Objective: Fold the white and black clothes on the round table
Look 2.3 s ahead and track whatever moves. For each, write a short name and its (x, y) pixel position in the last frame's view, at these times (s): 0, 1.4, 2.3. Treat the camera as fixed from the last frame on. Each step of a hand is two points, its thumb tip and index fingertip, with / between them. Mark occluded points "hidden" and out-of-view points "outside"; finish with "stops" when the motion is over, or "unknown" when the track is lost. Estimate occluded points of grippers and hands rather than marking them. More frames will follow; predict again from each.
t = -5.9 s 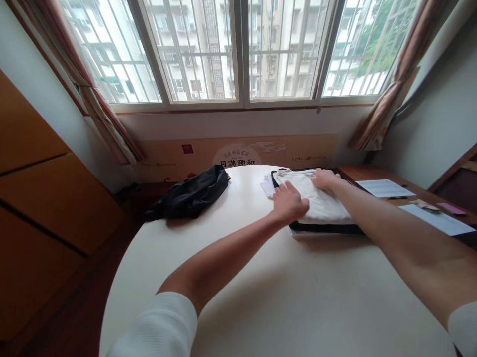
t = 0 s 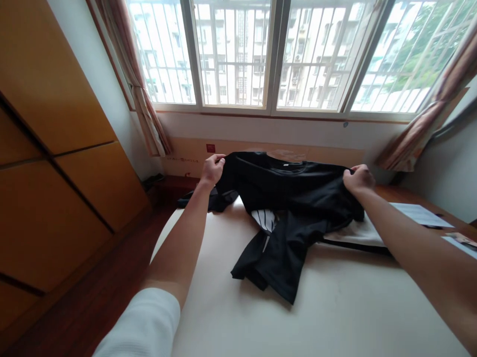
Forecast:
black Nike T-shirt: (283, 213) (281, 252) (275, 253)
left hand: (225, 161)/(226, 157) (256, 208)/(250, 207) (233, 187)/(224, 176)
right hand: (343, 172)/(349, 170) outside (317, 228)/(336, 239)

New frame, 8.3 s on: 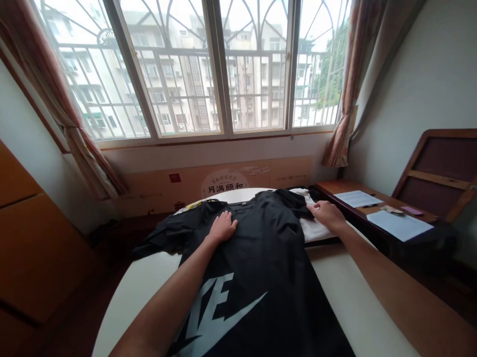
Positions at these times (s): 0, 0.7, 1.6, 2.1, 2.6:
black Nike T-shirt: (253, 273) (251, 274) (253, 279) (245, 286) (244, 289)
right hand: (309, 206)/(313, 210) (308, 205)/(314, 202) (302, 202)/(304, 193) (249, 204)/(246, 195) (239, 236)/(235, 217)

